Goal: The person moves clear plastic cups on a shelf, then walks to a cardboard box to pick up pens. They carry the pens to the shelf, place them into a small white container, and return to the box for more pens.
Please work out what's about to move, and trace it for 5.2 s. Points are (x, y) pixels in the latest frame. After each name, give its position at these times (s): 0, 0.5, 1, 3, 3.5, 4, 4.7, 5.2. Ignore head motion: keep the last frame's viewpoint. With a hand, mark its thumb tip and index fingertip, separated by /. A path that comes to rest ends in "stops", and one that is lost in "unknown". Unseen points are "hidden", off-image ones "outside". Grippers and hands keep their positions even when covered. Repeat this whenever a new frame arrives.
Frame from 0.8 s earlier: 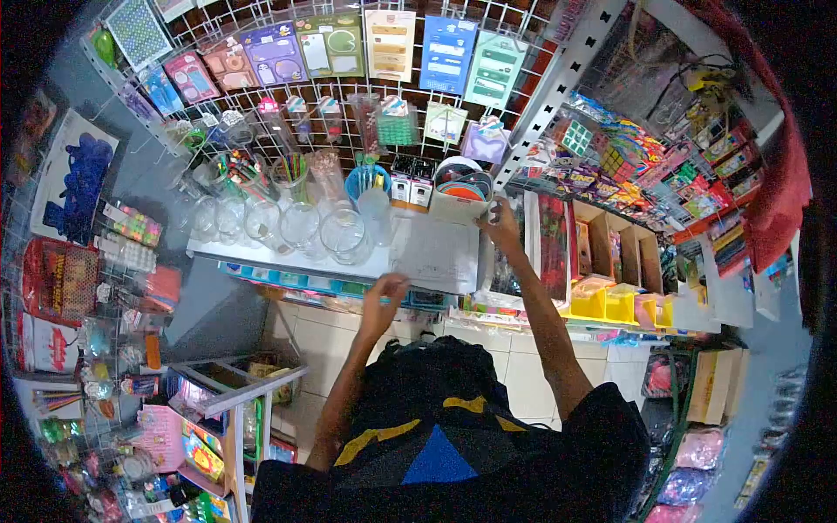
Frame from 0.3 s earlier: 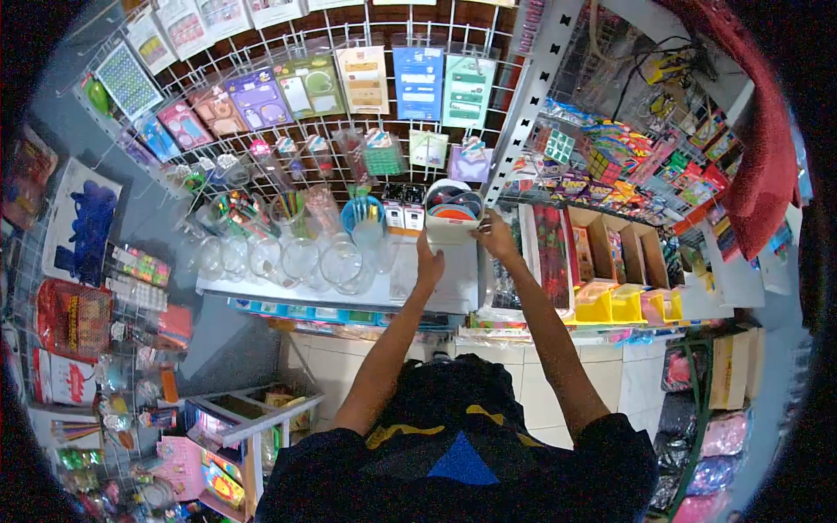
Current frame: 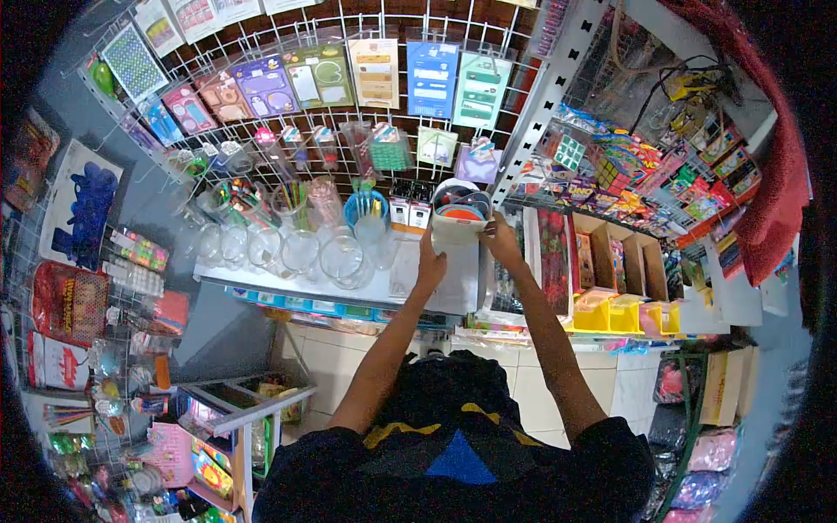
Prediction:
left hand: (441, 255)/(430, 226) (436, 275)/(431, 262) (367, 341)/(366, 335) (377, 444)/(377, 443) (467, 480)/(464, 477) (487, 505)/(487, 502) (499, 521)/(501, 516) outside
right hand: (478, 234)/(490, 214) (423, 214)/(420, 189) (424, 210)/(406, 184) (426, 294)/(424, 269) (427, 291)/(423, 271) (404, 325)/(403, 317) (400, 457)/(405, 451) outside

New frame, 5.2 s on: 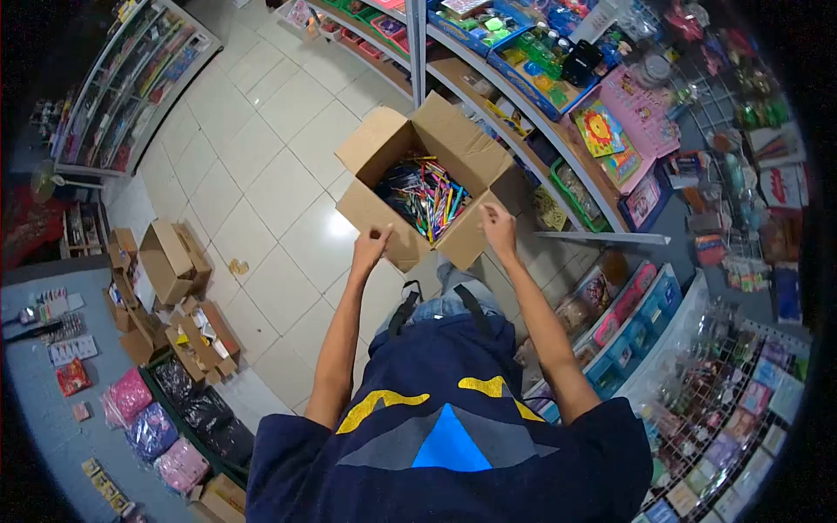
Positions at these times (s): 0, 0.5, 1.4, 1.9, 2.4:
left hand: (389, 227)/(384, 239) (405, 218)/(397, 230) stops
right hand: (482, 210)/(481, 209) (441, 200)/(447, 200) (426, 211)/(436, 207) (425, 215)/(437, 212) (429, 204)/(436, 208)

